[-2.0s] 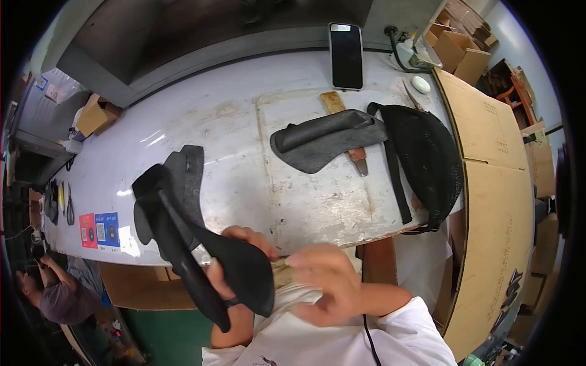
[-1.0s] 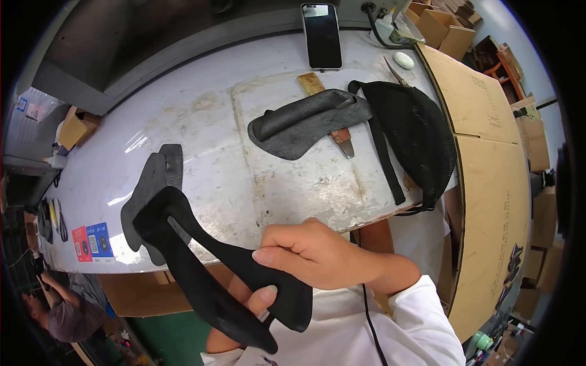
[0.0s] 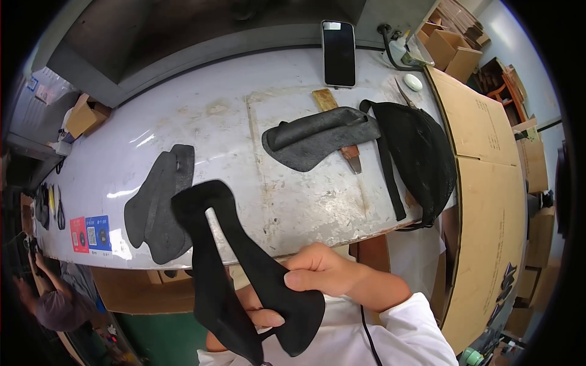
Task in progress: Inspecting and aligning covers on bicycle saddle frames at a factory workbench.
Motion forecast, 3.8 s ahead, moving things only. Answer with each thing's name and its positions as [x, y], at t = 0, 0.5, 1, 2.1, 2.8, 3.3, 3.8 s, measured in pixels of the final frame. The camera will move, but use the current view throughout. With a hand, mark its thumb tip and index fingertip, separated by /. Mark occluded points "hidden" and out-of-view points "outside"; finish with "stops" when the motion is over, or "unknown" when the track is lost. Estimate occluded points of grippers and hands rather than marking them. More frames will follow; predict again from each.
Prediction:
black covered bicycle saddle: [240, 270] [272, 279] [275, 285] [228, 294] [255, 299] [264, 305] [263, 302]
left hand: [278, 309]/[298, 282] [295, 295]/[283, 247] [281, 318]/[302, 291] [198, 263]/[246, 238] [214, 286]/[254, 240] [256, 293]/[255, 253] [249, 280]/[254, 259]
right hand: [285, 279]/[288, 294] [289, 266]/[307, 267] [292, 284]/[291, 293] [268, 277]/[277, 278] [264, 250]/[272, 250] [270, 247]/[274, 253] [264, 250]/[270, 260]

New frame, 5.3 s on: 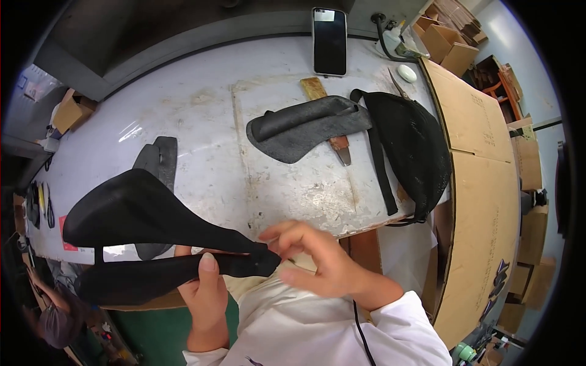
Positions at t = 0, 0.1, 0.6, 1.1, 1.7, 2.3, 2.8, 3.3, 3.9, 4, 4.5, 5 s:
black covered bicycle saddle: [156, 240] [157, 246] [160, 252] [265, 309] [282, 300] [282, 292] [292, 294] [140, 68] [161, 9] stops
black covered bicycle saddle: [233, 4] [233, 4] [233, 4] [233, 4] [233, 4] [233, 4] [233, 4] [233, 4] [233, 4] outside [258, 246] [265, 284]
left hand: [211, 259]/[196, 224] [211, 262]/[193, 227] [205, 273]/[194, 237] [230, 266]/[230, 242] [239, 262]/[258, 262] [256, 247]/[260, 244] [257, 239]/[268, 239] [108, 44]/[96, 34] [219, 25]/[224, 5] [218, 32]/[227, 14] [250, 219]/[234, 194] [279, 270]/[271, 264]
right hand: [284, 264]/[282, 244] [273, 278]/[274, 256] [266, 279]/[285, 254] [298, 241]/[302, 197] [266, 259]/[272, 229] [273, 248]/[284, 260] [278, 235]/[288, 255] [354, 201]/[339, 206] [344, 218]/[333, 217] unknown

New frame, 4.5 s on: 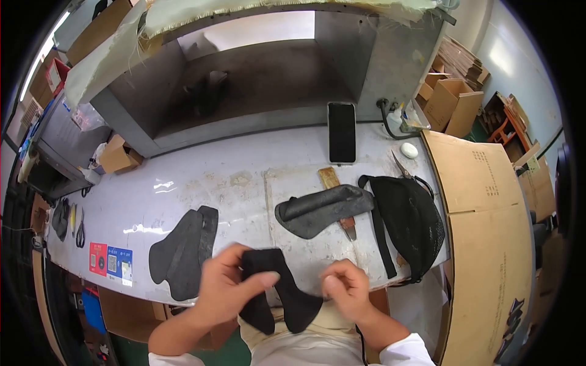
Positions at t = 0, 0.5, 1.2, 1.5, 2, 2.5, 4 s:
black covered bicycle saddle: [277, 291] [281, 326] [284, 321] [289, 334] [293, 331] [279, 327] [280, 318]
left hand: [273, 277]/[263, 260] [291, 319]/[286, 315] [278, 322]/[277, 310] [269, 308]/[271, 298] [268, 303]/[270, 293] [257, 299]/[257, 291] [265, 313]/[262, 317]
right hand: [328, 275]/[325, 275] [284, 307]/[302, 314] [284, 305]/[290, 310] [281, 310]/[288, 315] [280, 317]/[281, 325] [282, 342]/[294, 342] [279, 324]/[277, 314]

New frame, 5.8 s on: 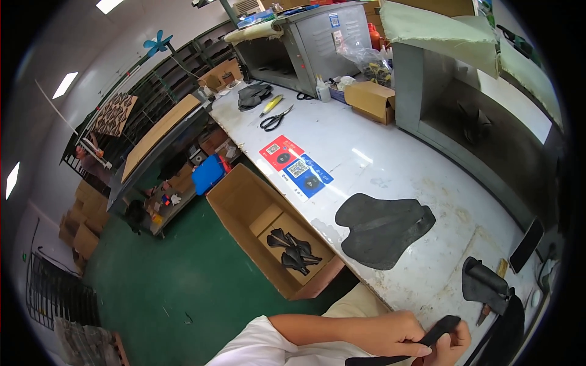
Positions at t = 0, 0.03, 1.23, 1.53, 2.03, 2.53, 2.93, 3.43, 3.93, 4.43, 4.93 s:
black covered bicycle saddle: [421, 344] [419, 345] [427, 308] [423, 301] [398, 310] [385, 328] [400, 326] [394, 326] [392, 322] [401, 325] [418, 324]
left hand: [422, 351]/[402, 348] [423, 349]/[403, 346] [407, 348]/[405, 352] [408, 337]/[397, 345] [394, 337]/[401, 320] [397, 344]/[399, 338] [411, 340]/[415, 336] [400, 328]/[405, 321] [405, 317]/[407, 310] [410, 309]/[420, 306] [409, 305]/[400, 307]
right hand: [438, 334]/[442, 324] [440, 334]/[446, 323] [436, 328]/[442, 308] [431, 321]/[437, 302] [428, 333]/[444, 308] [422, 335]/[417, 344] [439, 325]/[423, 335] [434, 325]/[421, 339] [423, 330]/[412, 341] [431, 334]/[418, 328] [435, 333]/[443, 329]

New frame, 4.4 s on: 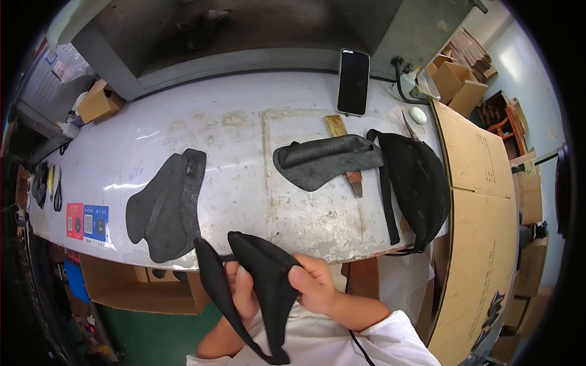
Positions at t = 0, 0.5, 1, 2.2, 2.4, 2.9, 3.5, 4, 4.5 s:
black covered bicycle saddle: [252, 288] [270, 270] [293, 269] [288, 298] [289, 285] [292, 278] [297, 278] [306, 262] [332, 266]
left hand: [245, 266]/[259, 248] [236, 266]/[234, 273] [274, 274]/[261, 268] [268, 268]/[276, 281] [264, 272]/[267, 285] [262, 270]/[265, 285] [270, 255]/[275, 269] [320, 293]/[302, 264] [264, 255]/[279, 256]
right hand: [292, 271]/[276, 273] [305, 256]/[311, 245] [284, 292]/[283, 254] [294, 288]/[285, 245] [298, 284]/[298, 238] [292, 287]/[299, 228] [306, 258]/[313, 214] [321, 238]/[325, 200] [414, 217]/[367, 219]

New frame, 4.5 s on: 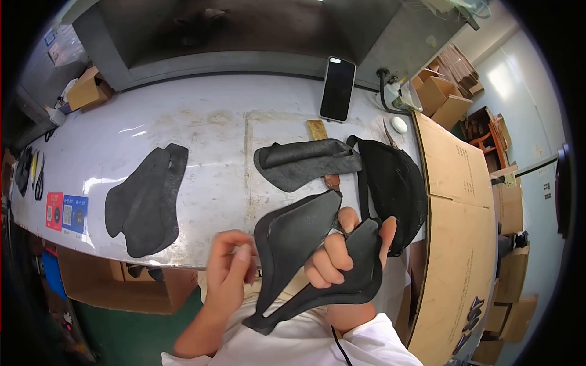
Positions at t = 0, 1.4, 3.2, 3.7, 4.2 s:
black covered bicycle saddle: [311, 261] [117, 291] hidden hidden hidden
bare black saddle frame: hidden hidden [462, 217] [221, 234] [267, 219]
left hand: [242, 252]/[257, 254] [216, 269]/[226, 278] [309, 243]/[310, 239] [242, 246]/[227, 196] [255, 264]/[259, 225]
right hand: [392, 218]/[346, 217] [204, 341]/[190, 319] [456, 268]/[458, 279] [317, 305]/[323, 303] [333, 200]/[339, 201]

